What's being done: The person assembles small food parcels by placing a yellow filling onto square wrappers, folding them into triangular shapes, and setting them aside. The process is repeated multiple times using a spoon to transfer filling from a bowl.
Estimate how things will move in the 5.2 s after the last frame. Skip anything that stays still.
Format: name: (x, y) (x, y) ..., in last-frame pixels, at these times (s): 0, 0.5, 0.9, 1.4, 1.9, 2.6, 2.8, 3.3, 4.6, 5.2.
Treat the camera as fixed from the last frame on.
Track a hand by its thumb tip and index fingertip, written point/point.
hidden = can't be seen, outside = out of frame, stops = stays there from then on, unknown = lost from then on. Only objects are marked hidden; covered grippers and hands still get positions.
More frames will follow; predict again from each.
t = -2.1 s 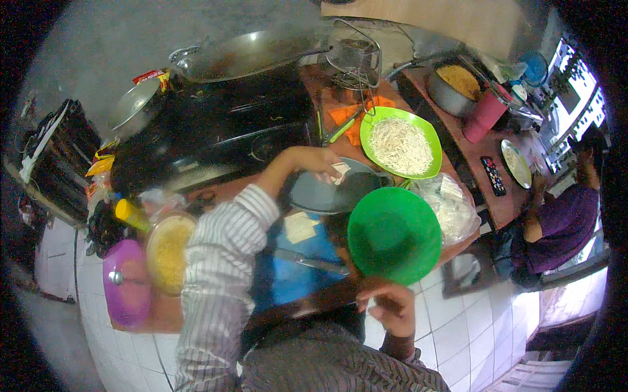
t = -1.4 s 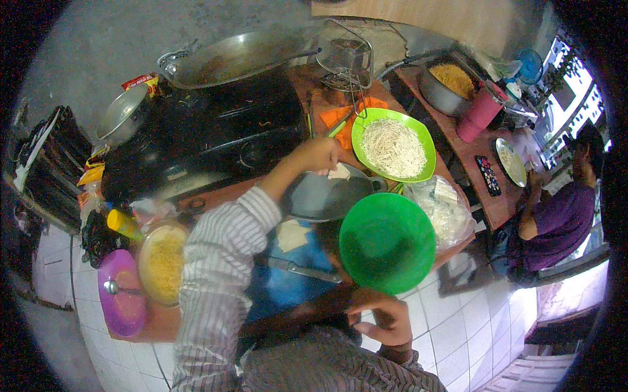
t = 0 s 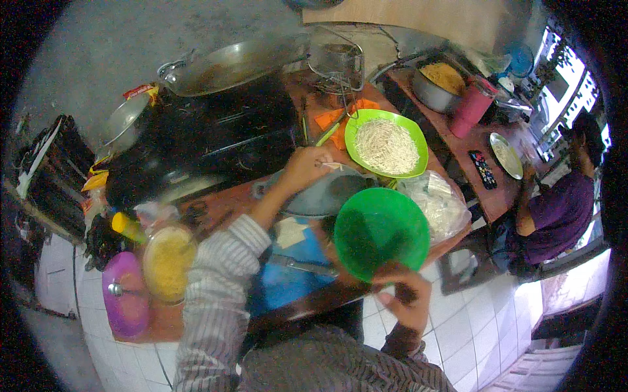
folded triangular wrapper parcel: (333, 166) (319, 229) (296, 267) (278, 271) (272, 273) (271, 267) (274, 265) (272, 260) (269, 269) (270, 272)
left hand: (331, 170)/(329, 163) (315, 244)/(315, 216) (291, 282)/(286, 249) (279, 290)/(282, 264) (279, 286)/(283, 268) (273, 274)/(280, 261) (274, 272)/(281, 259) (279, 270)/(283, 255) (278, 275)/(284, 263) (278, 275)/(283, 262)
right hand: (375, 297)/(375, 280) (343, 250)/(351, 220) (317, 276)/(317, 254) (297, 274)/(298, 262) (292, 277)/(292, 265) (289, 269)/(286, 258) (288, 269)/(284, 257) (288, 268)/(286, 251) (283, 279)/(281, 259) (282, 280)/(273, 267)

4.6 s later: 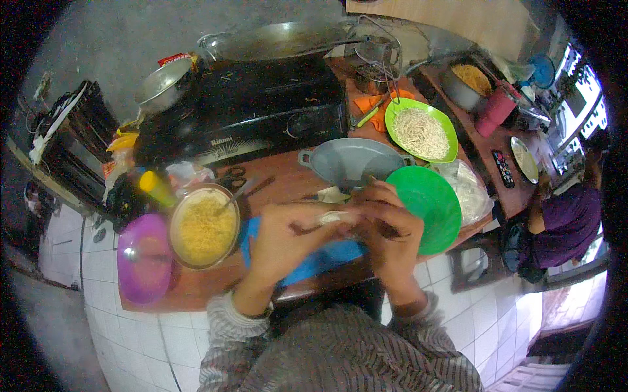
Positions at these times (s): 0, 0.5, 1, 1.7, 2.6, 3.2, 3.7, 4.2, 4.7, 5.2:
folded triangular wrapper parcel: (333, 218) (335, 220) (338, 210) (333, 200) (303, 205) (284, 223) (278, 237) (280, 229) (283, 224) (284, 225)
left hand: (340, 224)/(346, 214) (339, 226)/(345, 212) (331, 217)/(336, 209) (316, 206)/(318, 196) (290, 208)/(290, 197) (272, 221)/(271, 206) (274, 242)/(273, 223) (283, 233)/(280, 219) (292, 231)/(286, 215) (302, 228)/(295, 213)
right hand: (346, 228)/(350, 205) (347, 228)/(345, 210) (347, 217)/(348, 205) (341, 209)/(341, 201) (312, 214)/(311, 204) (293, 232)/(291, 216) (297, 249)/(289, 234) (293, 239)/(287, 227) (296, 231)/(291, 216) (297, 229)/(295, 215)

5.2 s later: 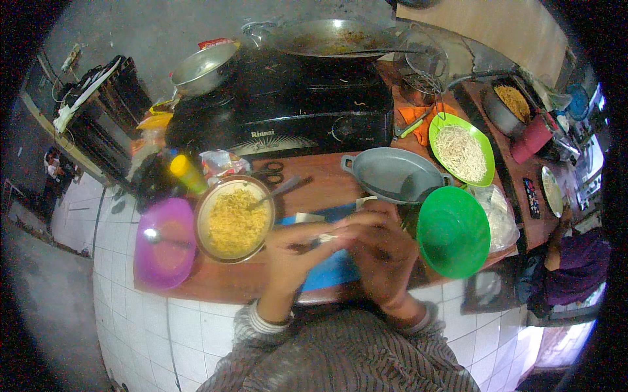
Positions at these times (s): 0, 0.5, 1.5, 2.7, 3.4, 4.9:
folded triangular wrapper parcel: (325, 238) (383, 188) (415, 162) stops
square dough wrapper: (309, 218) (309, 218) hidden (304, 225) (306, 234) (334, 242)
left hand: (342, 242)/(336, 226) (382, 197)/(379, 186) (397, 159)/(388, 148) (314, 240)/(315, 221) (306, 242)/(306, 229) (325, 257)/(334, 231)
right hand: (339, 245)/(340, 232) (423, 217)/(437, 187) (476, 242)/(479, 230) (355, 232)/(357, 216) (320, 233)/(315, 225) (445, 244)/(439, 216)

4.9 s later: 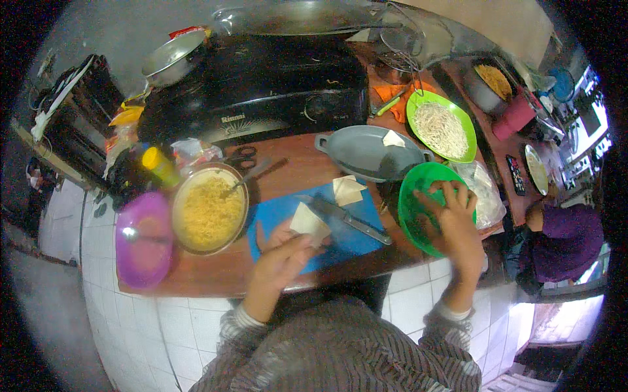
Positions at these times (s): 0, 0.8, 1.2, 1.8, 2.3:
square dough wrapper: (310, 224) (300, 232) (304, 233) (308, 238) (315, 252)
left hand: (304, 241)/(311, 214) (290, 245)/(302, 214) (295, 242)/(304, 217) (300, 253)/(305, 226) (309, 264)/(312, 238)
right hand: (430, 222)/(422, 193) (328, 280)/(319, 234) (333, 276)/(327, 236) (344, 277)/(336, 261) (353, 282)/(345, 264)

